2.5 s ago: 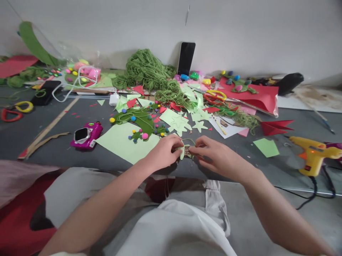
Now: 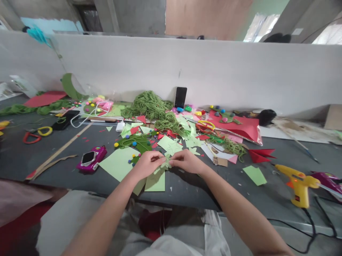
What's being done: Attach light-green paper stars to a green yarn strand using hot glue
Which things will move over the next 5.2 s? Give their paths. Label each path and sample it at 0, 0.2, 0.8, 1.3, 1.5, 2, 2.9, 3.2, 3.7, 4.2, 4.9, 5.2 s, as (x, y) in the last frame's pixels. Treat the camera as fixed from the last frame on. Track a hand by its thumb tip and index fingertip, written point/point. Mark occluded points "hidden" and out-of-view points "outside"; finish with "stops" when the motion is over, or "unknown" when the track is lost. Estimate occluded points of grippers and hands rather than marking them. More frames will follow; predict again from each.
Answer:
left hand: (167, 159)/(165, 164) (167, 161)/(165, 165) (162, 155)/(162, 160) (163, 155)/(161, 160) (162, 153)/(160, 158) (166, 159)/(163, 166) (165, 157)/(158, 166) (167, 159)/(162, 166) (166, 159)/(160, 166) (164, 158)/(157, 167) (164, 158)/(157, 167) (164, 159)/(159, 170)

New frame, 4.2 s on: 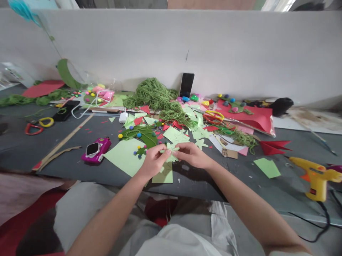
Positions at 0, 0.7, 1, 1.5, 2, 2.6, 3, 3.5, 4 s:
strapless smartwatch: (92, 149) (92, 149) (92, 149) (92, 150) (92, 151) (65, 148) (74, 145) (92, 150) (93, 150)
left hand: (172, 150)/(164, 159) (171, 149)/(164, 159) (172, 151)/(166, 162) (109, 133)/(108, 133) (97, 154)/(90, 146) (50, 148)/(73, 144) (78, 148)/(68, 142) (97, 155)/(89, 142) (99, 153)/(87, 142)

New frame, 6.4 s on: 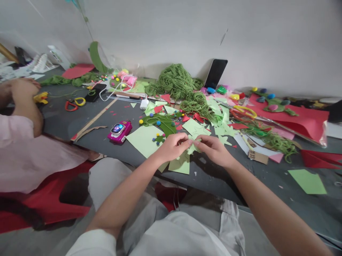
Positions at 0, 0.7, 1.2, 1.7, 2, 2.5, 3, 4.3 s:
light-green paper star: (192, 146) (192, 142) (191, 143) (190, 137) (176, 127) (182, 134) (198, 147) (203, 149)
green yarn strand: hidden hidden hidden (194, 145) (189, 145) (202, 135) (205, 139) (206, 138)
left hand: (195, 141)/(185, 148) (194, 139)/(185, 146) (193, 139)/(185, 146) (188, 135)/(183, 141) (175, 126)/(171, 132) (180, 131)/(172, 137) (195, 142)/(186, 146) (202, 146)/(193, 151)
right hand: (194, 142)/(198, 149) (196, 142)/(201, 149) (194, 143)/(199, 150) (198, 140)/(201, 147) (192, 148)/(195, 148) (214, 128)/(213, 128) (219, 145)/(210, 130) (216, 130)/(214, 140)

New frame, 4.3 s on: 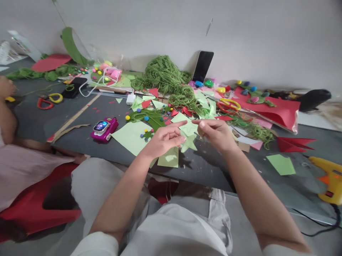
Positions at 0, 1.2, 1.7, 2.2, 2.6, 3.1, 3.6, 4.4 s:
light-green paper star: (189, 142) (184, 137) (194, 146) (194, 149) (188, 139) (186, 138) (185, 139) (182, 140)
green yarn strand: (191, 131) (203, 126) (189, 135) (195, 139) (200, 144) (188, 138) (187, 135) (196, 144)
left hand: (187, 140)/(179, 145) (184, 135)/(177, 140) (193, 143)/(186, 149) (193, 147)/(186, 153) (188, 138)/(183, 140) (189, 139)/(189, 130) (186, 134)/(185, 136) (182, 132)/(180, 136)
right hand: (201, 122)/(200, 133) (226, 110)/(227, 113) (189, 130)/(184, 138) (204, 117)/(201, 123) (201, 125)/(200, 128) (188, 137)/(189, 138) (188, 137)/(192, 136) (188, 135)/(190, 140)

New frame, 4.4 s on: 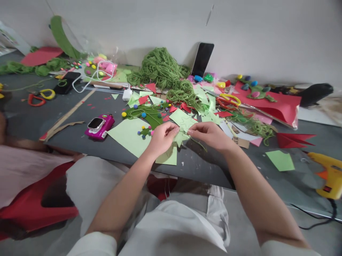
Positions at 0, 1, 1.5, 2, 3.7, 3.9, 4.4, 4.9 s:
light-green paper star: (181, 137) (172, 137) stops
green yarn strand: (194, 141) (179, 127) (167, 119) (159, 118) (163, 109) (166, 110) (165, 138) (185, 126)
left hand: (180, 129)/(179, 133) (164, 118)/(161, 130) (102, 102)/(110, 116) (63, 108)/(55, 112) (64, 105)/(64, 112) (82, 99)/(95, 107) (161, 122)/(160, 128) (176, 125)/(173, 130)
right hand: (187, 132)/(189, 137) (190, 129)/(197, 139) (202, 123)/(206, 132) (218, 118)/(218, 129) unknown

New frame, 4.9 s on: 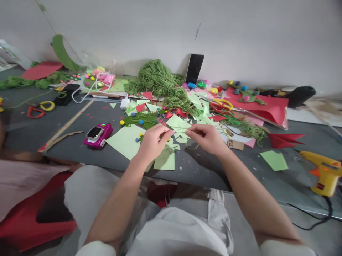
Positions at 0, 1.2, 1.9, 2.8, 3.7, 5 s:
light-green paper star: (170, 146) (170, 145) (169, 144) (175, 138) stops
green yarn strand: (181, 132) (177, 138) (175, 138) (178, 136) (178, 135) (180, 134)
left hand: (172, 131)/(169, 137) (170, 150)/(162, 141) (169, 148)/(163, 143) (177, 138)/(174, 128) (176, 138)/(177, 135) (178, 133)/(172, 127)
right hand: (186, 132)/(188, 137) (182, 136)/(185, 140) (181, 139)/(182, 141) stops

